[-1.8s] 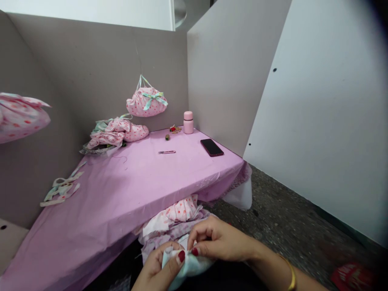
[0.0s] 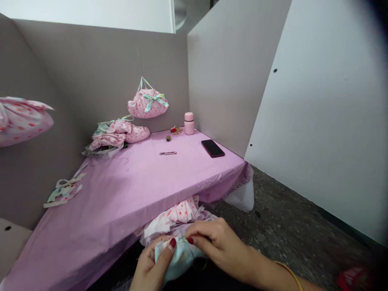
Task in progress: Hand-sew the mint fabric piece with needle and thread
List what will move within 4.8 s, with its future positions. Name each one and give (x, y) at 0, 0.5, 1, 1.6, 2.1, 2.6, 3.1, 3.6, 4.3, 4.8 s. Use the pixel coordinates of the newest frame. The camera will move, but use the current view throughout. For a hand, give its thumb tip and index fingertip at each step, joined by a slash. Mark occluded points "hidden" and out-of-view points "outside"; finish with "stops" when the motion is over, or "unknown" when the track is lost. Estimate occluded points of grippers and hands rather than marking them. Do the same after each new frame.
mint fabric piece: (181, 257) (180, 258) (180, 258) (183, 261) (185, 264) (186, 264) (188, 266) (189, 267) (180, 268) (186, 253)
sewing needle with thread: (184, 238) (181, 241) (182, 240) (183, 243) (182, 243) (186, 245) (187, 247) (187, 249) (177, 252) (256, 219)
left hand: (176, 240)/(181, 241) (177, 241)/(181, 241) (178, 242)/(182, 242) (179, 245)/(186, 242) (180, 245)/(182, 254) (182, 246)/(183, 258) (183, 247)/(184, 257) (183, 250)/(184, 259) (181, 246)/(180, 253) (174, 237)/(179, 245)
right hand: (190, 235)/(187, 247) (187, 243)/(180, 253) (188, 241)/(180, 251) (187, 246)/(179, 241) (186, 246)/(180, 250) (188, 248)/(186, 253) (188, 252)/(186, 258) (189, 254)/(187, 259) (180, 252)/(175, 252) (260, 215)/(261, 223)

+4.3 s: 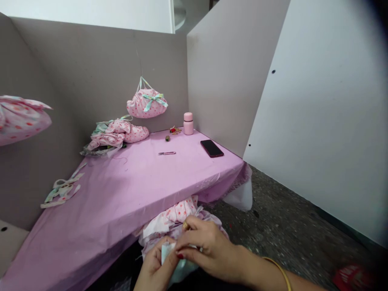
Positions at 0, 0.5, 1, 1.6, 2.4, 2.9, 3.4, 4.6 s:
mint fabric piece: (180, 268) (185, 253) (184, 250) (179, 252) (175, 256) (178, 260) (180, 262) (183, 262)
sewing needle with thread: (176, 251) (255, 218) (268, 230) (184, 221) (176, 237) (178, 240) (179, 241) (182, 245)
left hand: (180, 246)/(180, 253) (174, 237)/(179, 244) (173, 234)/(178, 240) (171, 237)/(174, 238) (172, 238)/(177, 237) (172, 244)/(176, 242) (176, 244)/(179, 250) (178, 246)/(180, 252)
right hand: (180, 251)/(175, 251) (259, 214)/(261, 222) (256, 217)/(239, 237) (185, 221)/(184, 227) (183, 240)/(173, 249) (184, 243)/(174, 245) (183, 245)/(179, 250) (183, 248)/(181, 254)

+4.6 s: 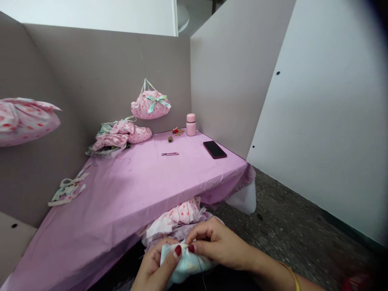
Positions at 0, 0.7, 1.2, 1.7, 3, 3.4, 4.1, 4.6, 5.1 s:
mint fabric piece: (187, 263) (183, 268) (189, 252) (187, 251) (182, 259) stops
sewing needle with thread: (186, 246) (179, 252) (254, 229) (257, 276) (186, 239) (185, 241) stops
left hand: (182, 246)/(184, 252) (183, 248)/(184, 256) (178, 240)/(183, 239) (176, 237)/(181, 238) (180, 242)/(184, 241) (182, 246)/(186, 246) (178, 241)/(183, 240) (179, 241)/(183, 239) (180, 243)/(186, 242)
right hand: (187, 248)/(184, 255) (183, 251)/(179, 257) (258, 228)/(255, 236) (228, 240)/(223, 261) (191, 241)/(186, 248) (182, 242)/(185, 247) (189, 242)/(180, 248) (189, 244)/(180, 250) (190, 243)/(180, 245)

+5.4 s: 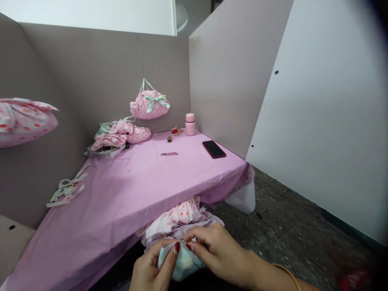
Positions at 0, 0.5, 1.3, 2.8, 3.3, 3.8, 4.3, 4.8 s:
mint fabric piece: (184, 262) (186, 264) (187, 265) (187, 266) (183, 268) (189, 253) (186, 251) (181, 258)
sewing needle with thread: (183, 242) (186, 244) (187, 246) (186, 247) (175, 253) (242, 212) (227, 226) (184, 239)
left hand: (179, 248)/(184, 247) (180, 246)/(183, 255) (182, 246)/(188, 250) (183, 248)/(187, 255) (183, 249)/(182, 260) (177, 239)/(184, 240) (174, 237)/(179, 236) (177, 241)/(181, 239)
right hand: (190, 246)/(182, 248) (188, 247)/(185, 253) (188, 250)/(184, 254) (187, 249)/(184, 255) (181, 252)/(176, 252) (239, 211)/(239, 220) (229, 229)/(228, 239) (189, 238)/(185, 251)

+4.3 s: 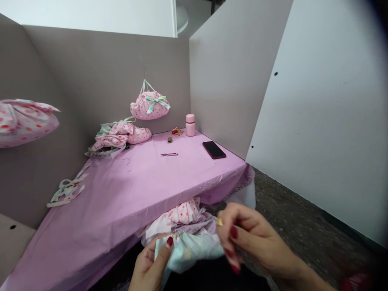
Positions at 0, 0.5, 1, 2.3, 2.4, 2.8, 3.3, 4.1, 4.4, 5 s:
mint fabric piece: (186, 251) (181, 259) (181, 259) (184, 264) stops
sewing needle with thread: (226, 226) (184, 240) (184, 241) (182, 242) (183, 243) (184, 245) (185, 246) (185, 246) (185, 246) (181, 244)
right hand: (229, 229)/(227, 239) (189, 239)/(185, 252) (192, 243)/(183, 251) (189, 245)/(180, 251) (189, 245)/(180, 252) (188, 246)/(185, 253) (188, 249)/(185, 256) (188, 249)/(184, 254) (188, 247)/(185, 253) (183, 244)/(176, 244)

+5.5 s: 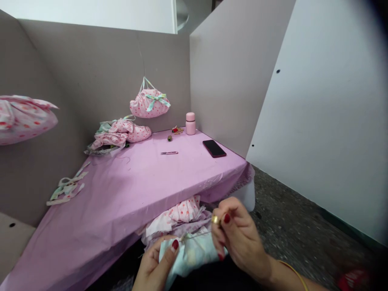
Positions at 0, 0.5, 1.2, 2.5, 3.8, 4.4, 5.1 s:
mint fabric piece: (190, 254) (190, 251) (186, 253) (181, 257) (185, 261) (187, 263) (184, 265)
sewing needle with thread: (221, 217) (294, 217) (192, 223) (181, 240) (184, 243) (186, 245) (180, 245)
left hand: (180, 240)/(184, 242) (177, 237)/(182, 240) (176, 240)/(180, 240) (178, 241)/(183, 240) (179, 242)/(186, 246) (182, 245)/(188, 249) (182, 244)/(184, 252)
right hand: (224, 214)/(220, 222) (294, 208)/(286, 218) (191, 226)/(192, 232) (191, 243)/(176, 245) (187, 248)/(181, 252) (186, 249)/(182, 255) (182, 246)/(175, 241)

